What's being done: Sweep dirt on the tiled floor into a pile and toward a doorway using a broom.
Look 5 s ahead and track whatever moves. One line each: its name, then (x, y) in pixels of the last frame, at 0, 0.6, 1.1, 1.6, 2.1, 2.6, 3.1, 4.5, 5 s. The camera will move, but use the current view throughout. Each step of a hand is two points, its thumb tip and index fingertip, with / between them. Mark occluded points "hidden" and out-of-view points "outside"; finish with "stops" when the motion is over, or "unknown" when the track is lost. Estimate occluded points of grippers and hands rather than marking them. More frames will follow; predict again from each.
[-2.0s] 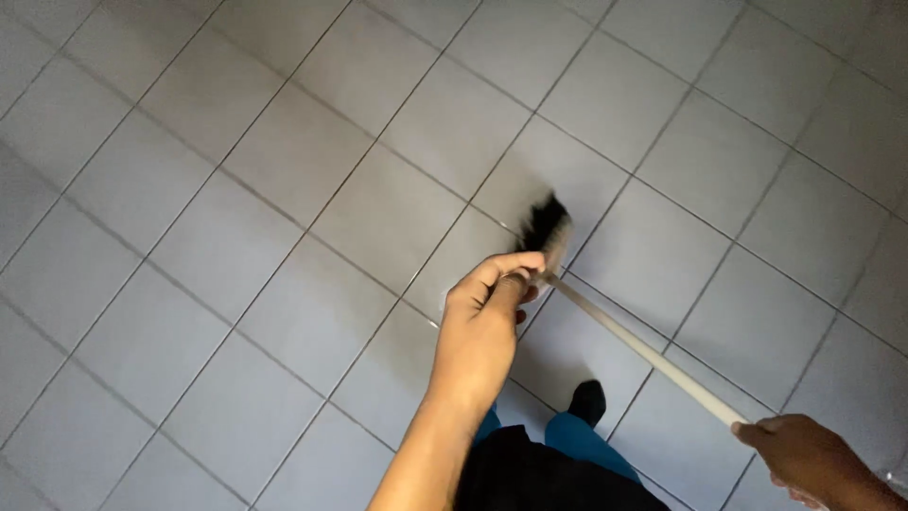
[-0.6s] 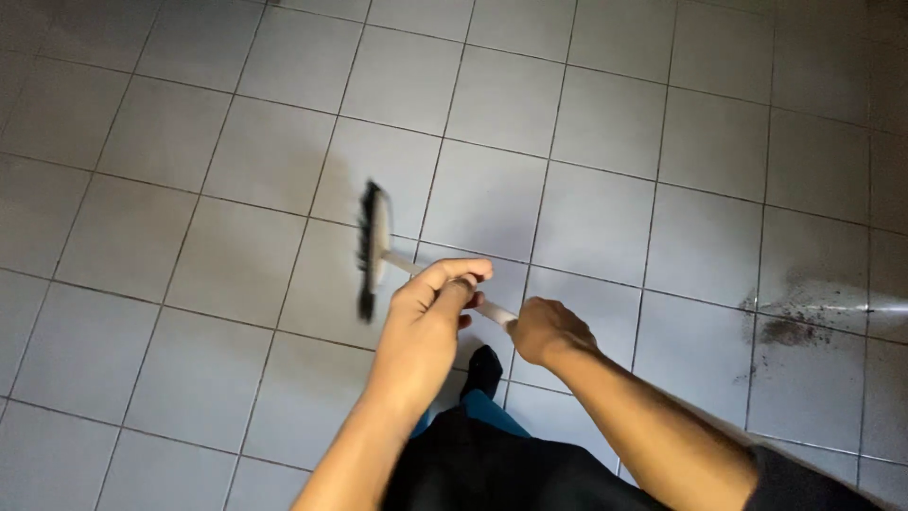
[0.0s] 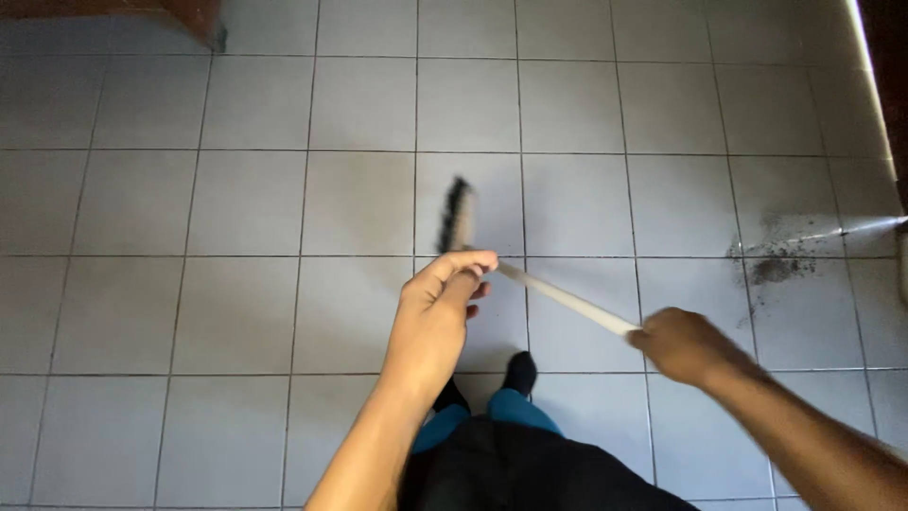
white-handled broom with black bristles: (560, 295) (583, 329) (570, 290) (631, 309) (546, 276) (631, 285) (526, 266) (714, 269) (618, 177)
left hand: (471, 271)/(499, 267) (471, 274)/(498, 271) (511, 258)/(540, 258) (520, 233)/(548, 235) (532, 212)/(557, 219) (524, 187)/(550, 193) (528, 158)/(554, 169) (663, 87)/(683, 104) (667, 50)/(690, 65)
right hand: (627, 337)/(648, 362) (663, 382)/(687, 401) (630, 349)/(645, 379) (700, 370)/(723, 395) (588, 324)/(596, 355) (675, 354)/(692, 382) (564, 314)/(572, 338) (745, 337)/(749, 364) (633, 203)/(636, 226)

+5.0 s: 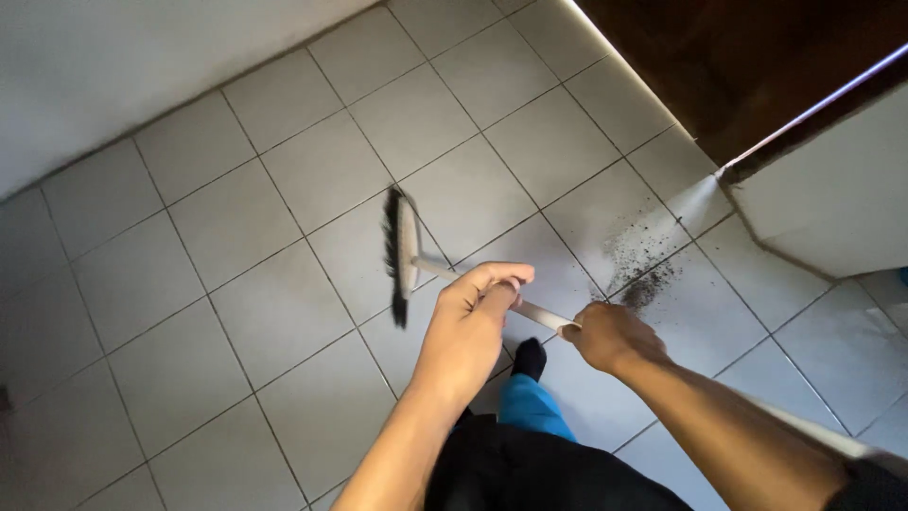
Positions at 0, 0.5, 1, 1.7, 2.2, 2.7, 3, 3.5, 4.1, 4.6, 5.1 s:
white-handled broom with black bristles: (533, 312) (636, 309) (517, 294) (585, 263) (516, 216) (664, 263) (598, 197) (654, 232) (738, 115) outside outside
left hand: (507, 290)/(532, 281) (511, 274)/(535, 266) (501, 246)/(522, 236) (412, 190)/(437, 188) (404, 154)/(430, 155) (446, 125)/(473, 130) (471, 108)/(495, 113) (538, 46)/(560, 56) outside outside outside
right hand: (562, 331)/(578, 343) (710, 354)/(737, 378) (549, 312)/(565, 325) (657, 307)/(671, 323) (569, 251)/(585, 267) (735, 322)/(752, 348) (657, 244)/(664, 260) (704, 269)/(714, 296) (767, 122)/(790, 139) outside outside

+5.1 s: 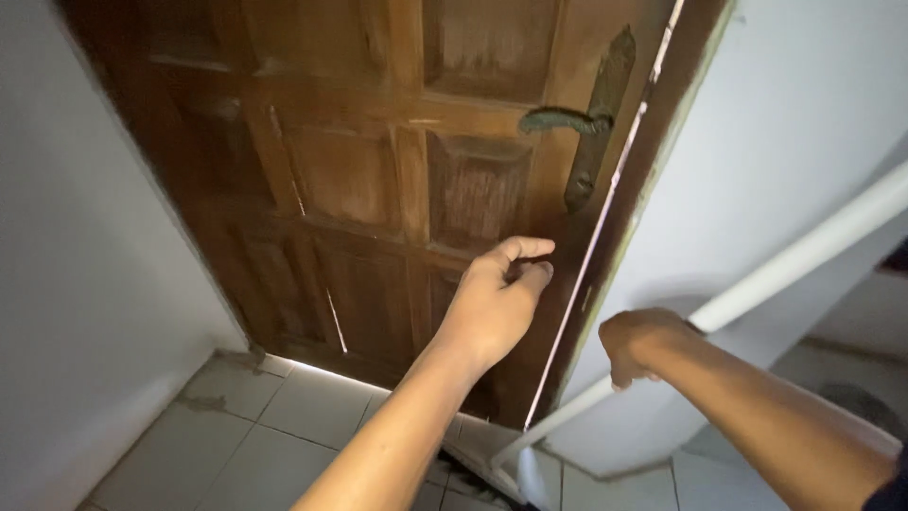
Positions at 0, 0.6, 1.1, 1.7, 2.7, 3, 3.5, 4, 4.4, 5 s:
white-handled broom with black bristles: (610, 386) (716, 257) (759, 149) (779, 116) (775, 109) (779, 126) (784, 155) (740, 170) (718, 190) (670, 220)
brown panelled wooden door: (376, 177) (376, 177) (376, 177) (376, 177) outside outside outside (487, 5) (466, 26) (450, 51)
left hand: (545, 266)/(550, 249) (596, 143)/(599, 97) (641, 69)/outside (663, 79)/(671, 37) (680, 61)/(670, 64) (676, 67)/(670, 64) (670, 66)/(659, 67) (623, 62)/(613, 59) (589, 70)/(580, 30) (568, 87)/(559, 49)
right hand: (625, 386)/(648, 375) (650, 319)/(658, 303) (683, 220)/(691, 206) (706, 185)/(712, 172) (702, 177)/(709, 168) (703, 188)/(708, 181) (703, 212)/(707, 204) (672, 225)/(674, 217) (654, 237)/(658, 231) (643, 246)/(640, 241)

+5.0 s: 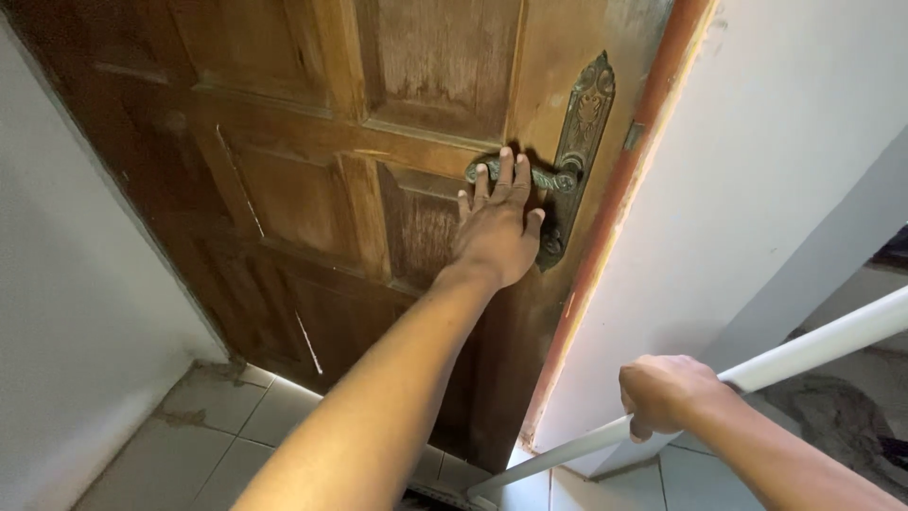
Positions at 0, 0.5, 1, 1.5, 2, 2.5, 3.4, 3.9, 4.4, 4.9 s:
white-handled broom with black bristles: (681, 400) (637, 460) (612, 510) outside outside outside outside outside outside outside
brown panelled wooden door: (355, 177) (374, 174) (434, 376) stops
left hand: (535, 213)/(519, 154) (564, 226)/(556, 162) (556, 287)/(538, 223) (531, 502)/(514, 442) outside outside outside outside outside outside
right hand: (645, 442)/(640, 422) (655, 477)/(656, 458) outside outside outside outside outside outside outside outside

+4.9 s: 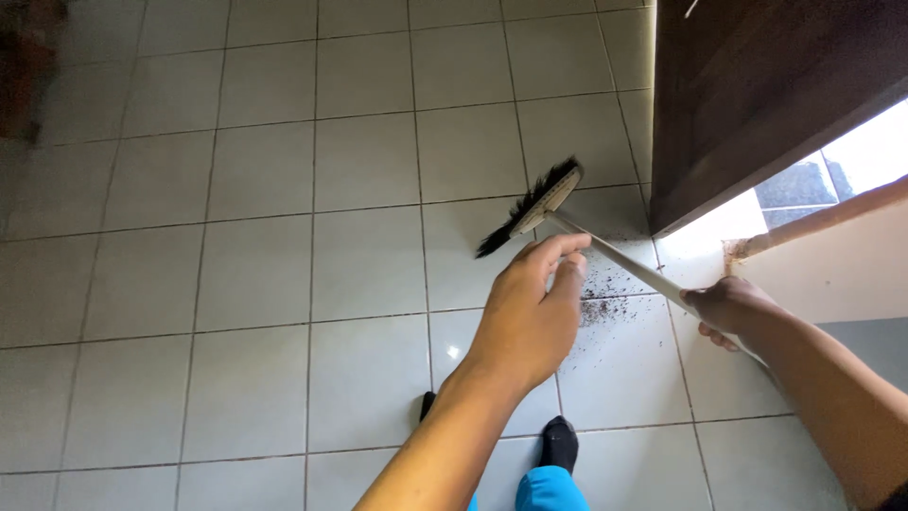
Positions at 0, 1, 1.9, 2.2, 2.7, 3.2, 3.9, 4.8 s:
white-handled broom with black bristles: (631, 265) (666, 284) (718, 328) (707, 348) (740, 321) (741, 335) (761, 310) (800, 290)
pile of dark dirt: (597, 308) (597, 308) (597, 308) (597, 308) (597, 308) (597, 308) (695, 274) (896, 278)
left hand: (575, 259)/(584, 240) (681, 271)/(679, 252) (747, 313)/(735, 290) (762, 324)/(745, 296) (780, 326)/(764, 299) (807, 321)/(784, 290) (886, 283)/(860, 253) (906, 270)/(877, 246)
right hand: (680, 294)/(694, 318) (749, 324)/(762, 343) (821, 368)/(828, 377) (799, 382)/(806, 393) (850, 358)/(867, 374) (849, 344)/(864, 350) (859, 319)/(882, 330) (902, 311)/outside

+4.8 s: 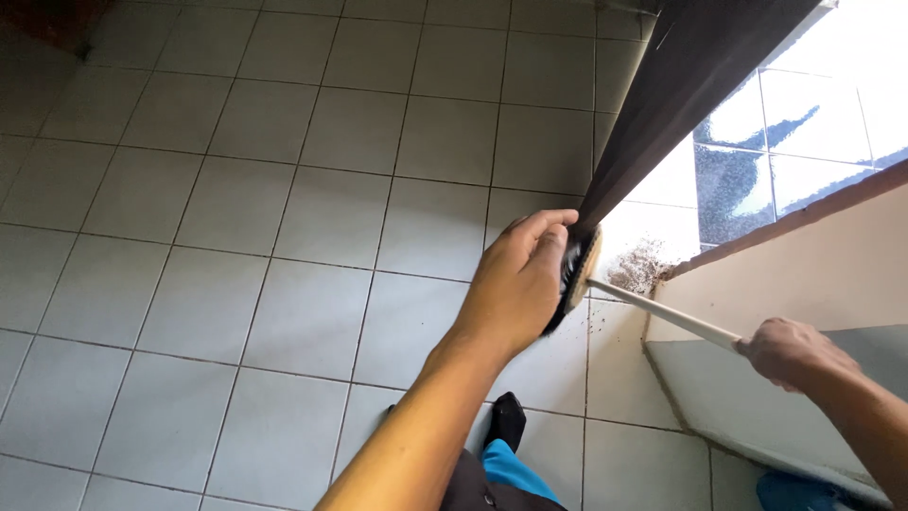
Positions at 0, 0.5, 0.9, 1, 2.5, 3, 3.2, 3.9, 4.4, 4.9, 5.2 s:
white-handled broom with black bristles: (667, 312) (670, 291) (651, 286) (645, 283) (643, 308) (681, 249) (644, 266) (653, 250) (595, 304) (649, 255) (602, 264)
brown panelled wooden door: (691, 78) (691, 78) (676, 67) (669, 66) (567, 29) stops
pile of dark dirt: (637, 270) (612, 246) stops
left hand: (555, 227)/(572, 217) (552, 226)/(569, 218) (547, 223)/(564, 214) (546, 222)/(563, 213) (546, 219)/(565, 213) (539, 219)/(558, 211) (539, 214)/(559, 207) (503, 208)/(523, 200) (497, 203)/(517, 194) (480, 200)/(501, 193) (483, 195)/(502, 184)
right hand: (741, 346)/(759, 362) (742, 330)/(761, 345) (716, 316)/(737, 333) (711, 316)/(732, 332) (739, 309)/(765, 318) (769, 280)/(796, 288) (736, 282)/(758, 285) (725, 272)/(748, 282) (660, 302)/(692, 312) (719, 270)/(738, 278) (674, 264)/(693, 270)

